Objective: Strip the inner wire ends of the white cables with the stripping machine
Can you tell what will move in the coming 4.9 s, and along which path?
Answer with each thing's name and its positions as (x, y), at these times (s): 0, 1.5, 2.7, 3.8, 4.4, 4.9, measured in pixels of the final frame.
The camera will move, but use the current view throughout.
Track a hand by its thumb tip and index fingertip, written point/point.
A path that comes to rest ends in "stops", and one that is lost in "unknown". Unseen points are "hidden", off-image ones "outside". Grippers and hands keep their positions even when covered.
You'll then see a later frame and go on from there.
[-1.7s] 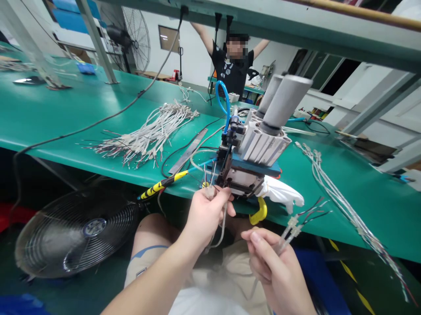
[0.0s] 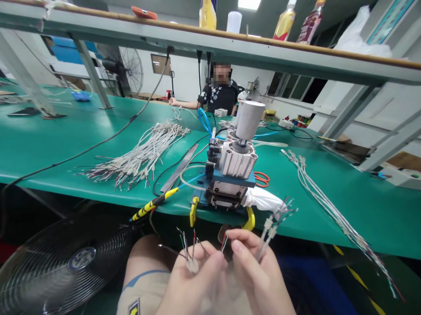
white cable bunch with connectors and colored wire ends: (220, 256) (219, 258) (202, 245) (216, 254) (219, 259) (217, 257)
left hand: (226, 251)/(223, 271) (244, 282)/(234, 282) (217, 237)/(209, 238) (225, 255)/(222, 261) (227, 253)/(222, 258) (225, 253)/(227, 259)
right hand: (235, 240)/(231, 232) (222, 259)/(221, 275) (228, 251)/(210, 244) (227, 241)/(228, 248) (233, 240)/(232, 249) (237, 258)/(230, 273)

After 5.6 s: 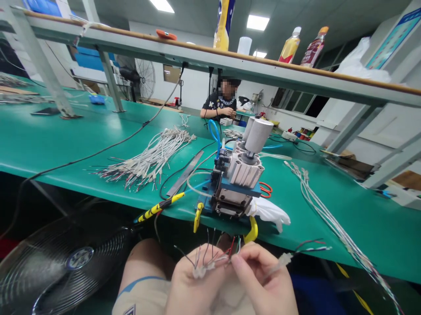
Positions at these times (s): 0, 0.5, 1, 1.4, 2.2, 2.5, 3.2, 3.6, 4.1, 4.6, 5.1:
white cable bunch with connectors and colored wire ends: (220, 262) (219, 258) (219, 257) (219, 256) (217, 254) (220, 256) (218, 255) (218, 253) (216, 258) (220, 256) (224, 263)
left hand: (237, 260)/(226, 269) (227, 256)/(224, 261) (229, 258)/(220, 265) (226, 256)/(220, 266) (223, 253)/(221, 262) (224, 257)/(222, 257) (223, 252)/(217, 262) (229, 253)/(216, 266) (223, 254)/(215, 272) (226, 255)/(220, 268) (213, 260)/(221, 254)

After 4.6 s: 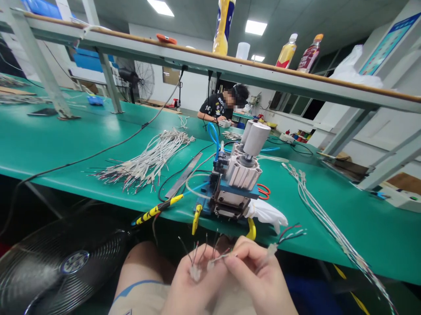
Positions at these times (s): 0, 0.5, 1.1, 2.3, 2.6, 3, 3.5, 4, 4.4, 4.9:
white cable bunch with connectors and colored wire ends: (220, 259) (223, 266) (221, 259) (221, 259) (221, 260) (222, 262) (221, 273) (220, 274) (217, 261) (219, 262)
left hand: (225, 258)/(219, 271) (212, 263)/(220, 257) (228, 256)/(223, 273) (219, 257)/(217, 265) (220, 259)/(218, 271) (225, 264)/(220, 279) (241, 273)/(230, 296) (237, 271)/(227, 291) (224, 264)/(221, 279) (229, 267)/(226, 288)
right hand: (229, 255)/(233, 274) (240, 248)/(242, 267) (231, 256)/(231, 262) (229, 256)/(232, 266) (229, 259)/(231, 263) (230, 262)/(233, 265) (231, 257)/(233, 278) (230, 250)/(234, 270) (232, 252)/(237, 270) (228, 268)/(234, 281)

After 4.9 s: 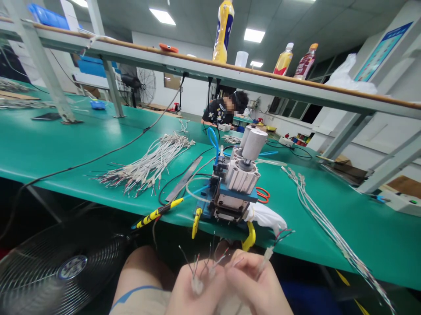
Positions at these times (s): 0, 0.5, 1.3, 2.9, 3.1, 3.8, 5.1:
left hand: (228, 269)/(225, 291) (227, 271)/(221, 293) (224, 264)/(222, 280) unknown
right hand: (227, 271)/(233, 284) (256, 244)/(256, 257) (229, 261)/(231, 273) (231, 255)/(235, 273) (237, 260)/(245, 279) (231, 255)/(236, 274) (227, 252)/(227, 266)

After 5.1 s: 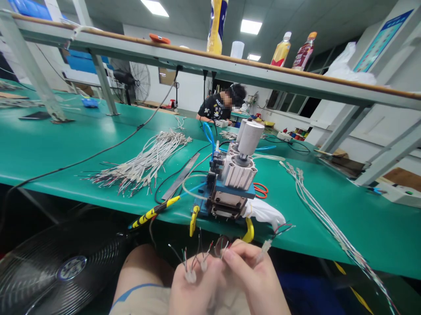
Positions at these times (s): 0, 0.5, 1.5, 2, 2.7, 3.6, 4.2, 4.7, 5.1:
white cable bunch with connectors and colored wire ends: (217, 261) (218, 262) (217, 267) (217, 268) (217, 259) (215, 244) (216, 246) stops
left hand: (225, 256)/(221, 285) (221, 261)/(216, 284) (229, 272)/(218, 291) (227, 262)/(226, 285) (223, 253)/(224, 279) (219, 211)/(222, 225) (218, 209)/(220, 220) (220, 211)/(222, 222) (221, 210)/(219, 223)
right hand: (224, 250)/(224, 265) (223, 253)/(222, 264) (227, 262)/(232, 272) (227, 244)/(232, 264) (224, 235)/(231, 247) (227, 243)/(221, 248) (222, 248)/(216, 255) (230, 239)/(227, 241) (224, 223)/(221, 213)

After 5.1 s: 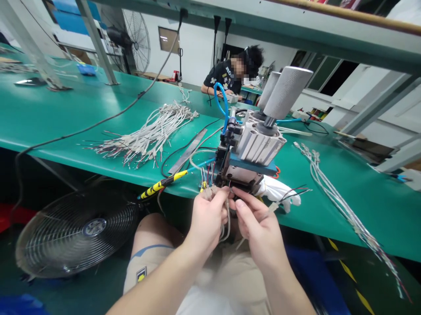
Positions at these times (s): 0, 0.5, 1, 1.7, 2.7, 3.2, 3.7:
white cable bunch with connectors and colored wire ends: (228, 222) (228, 222) (229, 222) (228, 222) (227, 224) (227, 221) (238, 235)
left hand: (232, 186)/(228, 199) (230, 186)/(222, 202) (231, 188)/(223, 202) (232, 187)/(222, 201) (232, 187)/(220, 202) (231, 188)/(230, 203) (243, 231)/(236, 250)
right hand: (236, 199)/(231, 189) (233, 199)/(229, 188) (231, 199)/(227, 188) (230, 200)/(226, 187) (230, 201)/(226, 188) (240, 211)/(234, 200) (254, 229)/(242, 226)

